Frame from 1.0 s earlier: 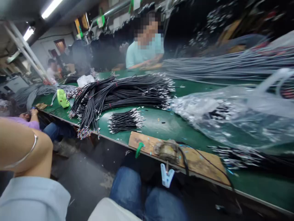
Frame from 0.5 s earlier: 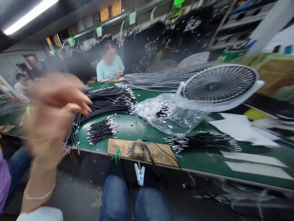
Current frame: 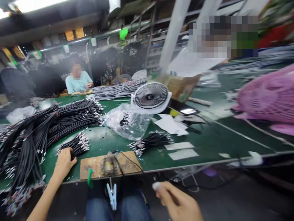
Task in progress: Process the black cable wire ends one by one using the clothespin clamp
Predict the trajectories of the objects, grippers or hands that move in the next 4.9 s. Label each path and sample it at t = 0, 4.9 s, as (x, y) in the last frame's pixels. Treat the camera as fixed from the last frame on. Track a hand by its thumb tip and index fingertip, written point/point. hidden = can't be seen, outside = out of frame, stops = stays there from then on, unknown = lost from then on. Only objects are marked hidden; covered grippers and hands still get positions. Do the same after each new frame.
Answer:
bundle of short black cables: (73, 147) outside
left hand: (73, 156)/(72, 151) outside
right hand: (159, 186)/(156, 193) outside

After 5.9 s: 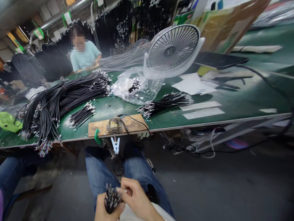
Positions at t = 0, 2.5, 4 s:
bundle of short black cables: (112, 201) hidden (111, 172)
right hand: (117, 183)/(127, 195) (117, 134)/(114, 145) (117, 162)/(118, 168)

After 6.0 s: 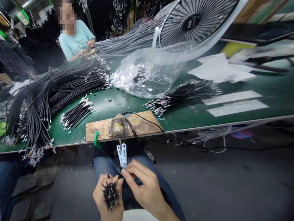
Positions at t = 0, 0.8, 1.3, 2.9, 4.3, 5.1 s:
bundle of short black cables: (111, 195) (111, 190) (105, 183) hidden (112, 189) (114, 187)
left hand: (118, 178)/(121, 184) (120, 177)/(120, 184) (125, 186)/(121, 187) unknown
right hand: (125, 168)/(127, 182) (124, 173)/(123, 179) (130, 178)/(131, 188) (128, 172)/(121, 167) (123, 172)/(128, 184) (122, 172)/(129, 182)

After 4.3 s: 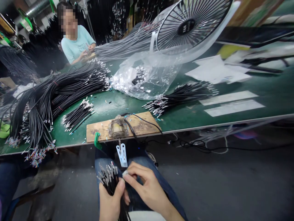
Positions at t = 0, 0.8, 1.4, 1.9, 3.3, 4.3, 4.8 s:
bundle of short black cables: (113, 189) (114, 187) (110, 179) (107, 175) (111, 187) (112, 185) (106, 183)
left hand: (122, 178)/(124, 187) (122, 181)/(124, 186) (126, 179)/(120, 178) (123, 172)/(117, 172) (123, 181)/(121, 183) (123, 178)/(125, 185) (124, 182)/(121, 182)
right hand: (123, 171)/(128, 183) (122, 172)/(129, 181) (124, 160)/(126, 166) (119, 142)/(121, 154) (127, 170)/(129, 184) (128, 171)/(128, 178) (126, 147)/(124, 157)

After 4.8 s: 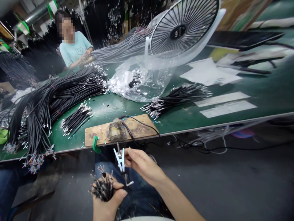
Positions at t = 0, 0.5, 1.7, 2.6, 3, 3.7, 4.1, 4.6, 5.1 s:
bundle of short black cables: (105, 190) (105, 182) (116, 201) (114, 192) (112, 189) (109, 188) (112, 189) (113, 196) (111, 194)
left hand: (124, 187)/(120, 188) (121, 176)/(118, 177) (127, 197)/(124, 197) (124, 184)/(126, 192) (122, 183)/(128, 193) (125, 187)/(122, 187) (123, 187)/(124, 193) (121, 187)/(126, 195) (127, 201)/(122, 201)
right hand: (124, 151)/(123, 162) (121, 147)/(112, 154) (121, 188)/(118, 188) (123, 174)/(128, 185) (124, 178)/(127, 184) (125, 176)/(128, 178) (130, 182)/(128, 177) (129, 182)/(127, 177) unknown

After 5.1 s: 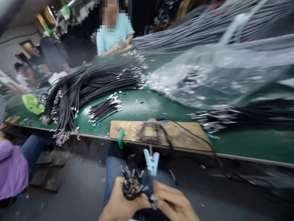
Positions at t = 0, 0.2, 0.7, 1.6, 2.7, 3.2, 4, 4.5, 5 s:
bundle of short black cables: (132, 187) (129, 182) (121, 178) (127, 184) (133, 187) (133, 187) (134, 186) (131, 183) (129, 176)
left hand: (152, 201)/(141, 197) (154, 194)/(146, 199) (144, 180)/(141, 179) (147, 186)/(143, 186) (147, 185)/(144, 190) (148, 187)/(142, 188) (146, 185)/(146, 193) (144, 181)/(144, 189) (150, 184)/(144, 185)

